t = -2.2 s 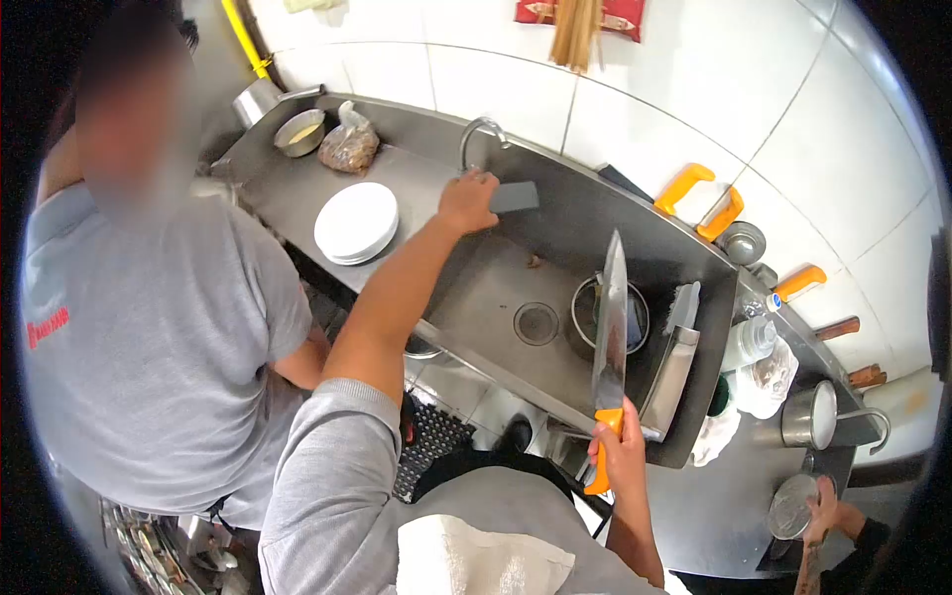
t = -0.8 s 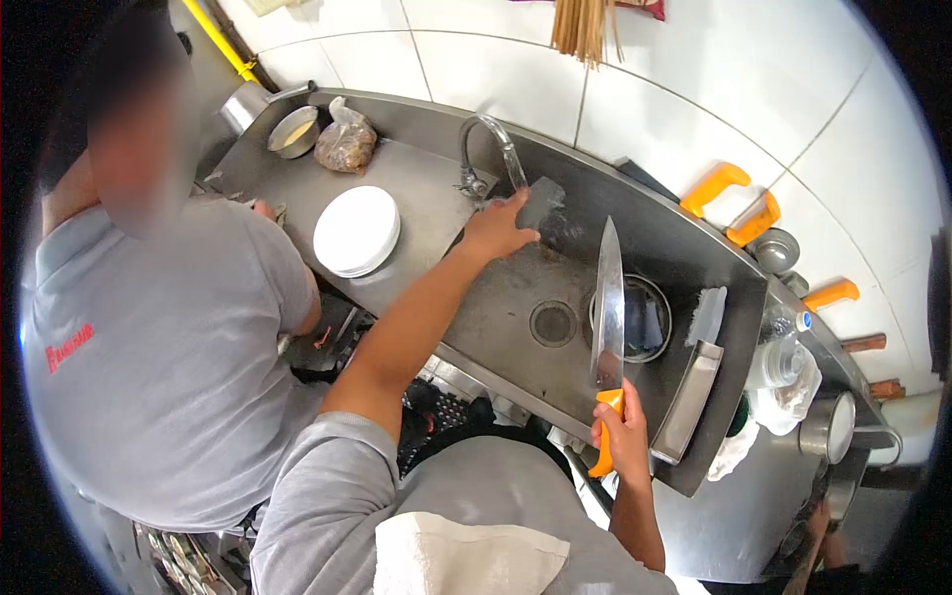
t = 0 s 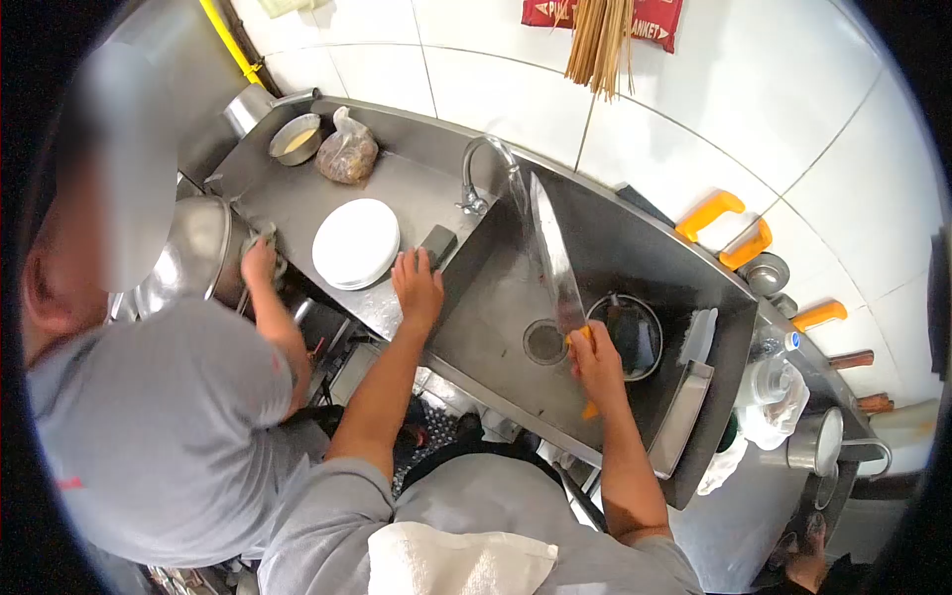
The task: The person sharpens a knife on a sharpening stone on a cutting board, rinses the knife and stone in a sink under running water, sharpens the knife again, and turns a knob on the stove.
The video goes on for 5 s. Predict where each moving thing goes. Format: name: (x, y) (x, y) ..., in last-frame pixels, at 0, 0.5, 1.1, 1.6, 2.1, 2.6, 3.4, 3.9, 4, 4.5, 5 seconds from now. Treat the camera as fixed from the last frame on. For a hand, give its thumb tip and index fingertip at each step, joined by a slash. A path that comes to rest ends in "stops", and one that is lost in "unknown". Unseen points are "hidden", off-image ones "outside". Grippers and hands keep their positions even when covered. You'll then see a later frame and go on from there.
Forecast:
large knife with orange handle: (565, 295) (544, 236) (558, 298) (565, 334) (569, 378) (576, 374) (594, 374) (614, 373) stops
left hand: (442, 268)/(423, 242) (534, 250)/(539, 248) (531, 235)/(532, 235) (528, 209)/(534, 211) (506, 285)/(507, 276) (383, 364)/(390, 364) (342, 385)/(335, 386) (290, 380)/(286, 377) (288, 379)/(287, 376) (291, 375)/(290, 373) (295, 372)/(296, 370)
right hand: (574, 331)/(576, 327) (549, 250)/(549, 268) (568, 319)/(571, 334) (577, 369)/(580, 380) (568, 401)/(572, 405) (570, 401)/(572, 402) (584, 404)/(587, 400) (599, 409)/(610, 406) (606, 413)/(616, 409) stops

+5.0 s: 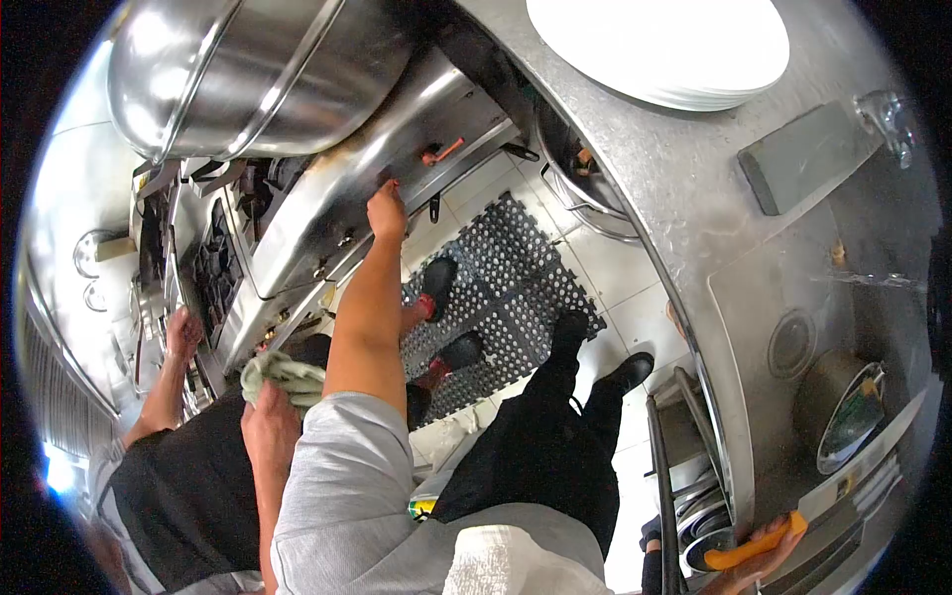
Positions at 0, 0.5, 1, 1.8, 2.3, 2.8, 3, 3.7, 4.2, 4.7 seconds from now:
large knife with orange handle: (833, 489) (824, 495) (832, 475) hidden (881, 443) (848, 508) (851, 514) (840, 560) hidden hidden
gray sharpening stone: (799, 158) (799, 158) (799, 158) (799, 158) (799, 158) (818, 156) (898, 250) hidden hidden hidden
red stove knob: (390, 183) (395, 186) (381, 213) (381, 213) (381, 213) (381, 213) (381, 213) hidden hidden hidden
left hand: (394, 182)/(396, 178) (408, 193)/(405, 184) (568, 261)/(571, 239) unknown

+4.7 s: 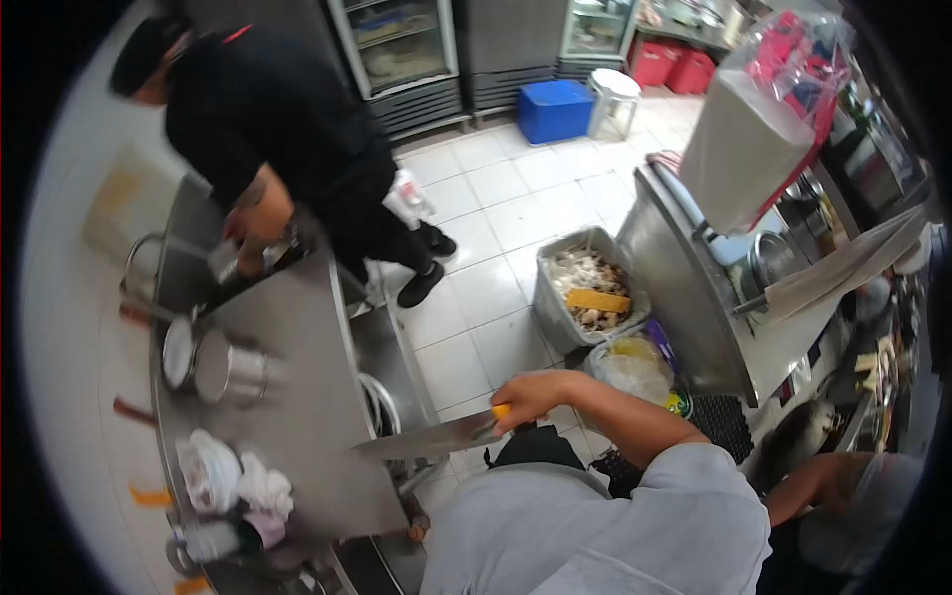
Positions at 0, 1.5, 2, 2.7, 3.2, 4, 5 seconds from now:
large knife with orange handle: hidden (631, 189) (687, 139) (658, 132) (658, 143) (707, 152) (700, 154)

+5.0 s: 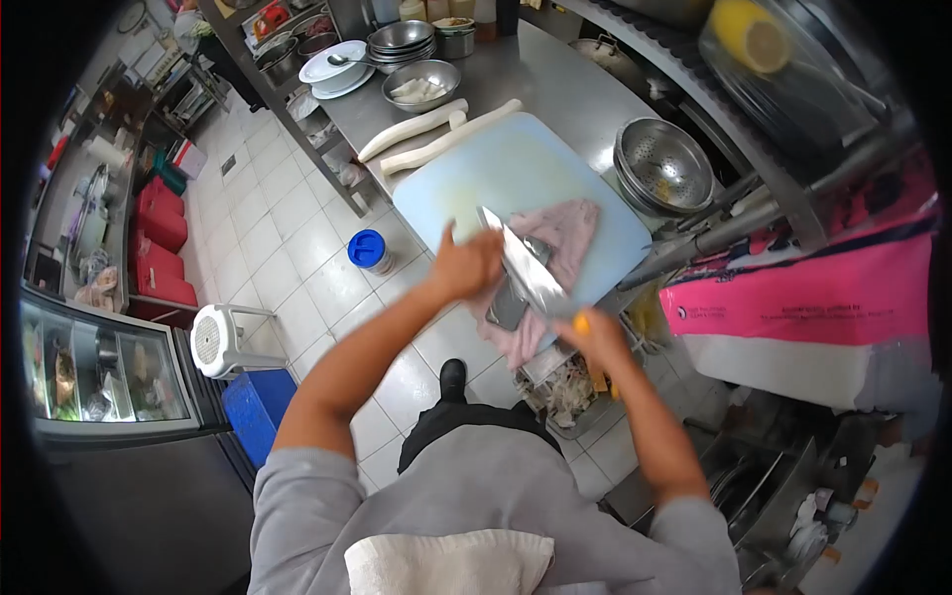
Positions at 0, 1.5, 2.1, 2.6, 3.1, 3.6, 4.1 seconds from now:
large knife with orange handle: (544, 290) (528, 335) (568, 210) (544, 220) (531, 217) stops
left hand: (494, 263)/(500, 240) (493, 303)/(501, 284) (450, 289)/(450, 265) (494, 378)/(500, 358) (645, 440)/(653, 426) (756, 412)/(758, 402) (730, 333)/(726, 325)
right hand: (557, 332)/(577, 327) (564, 381)/(576, 378) (579, 263)/(588, 239) (574, 277)/(587, 256) (629, 461)/(626, 469) (675, 471)/(668, 474) (738, 345)/(732, 351)

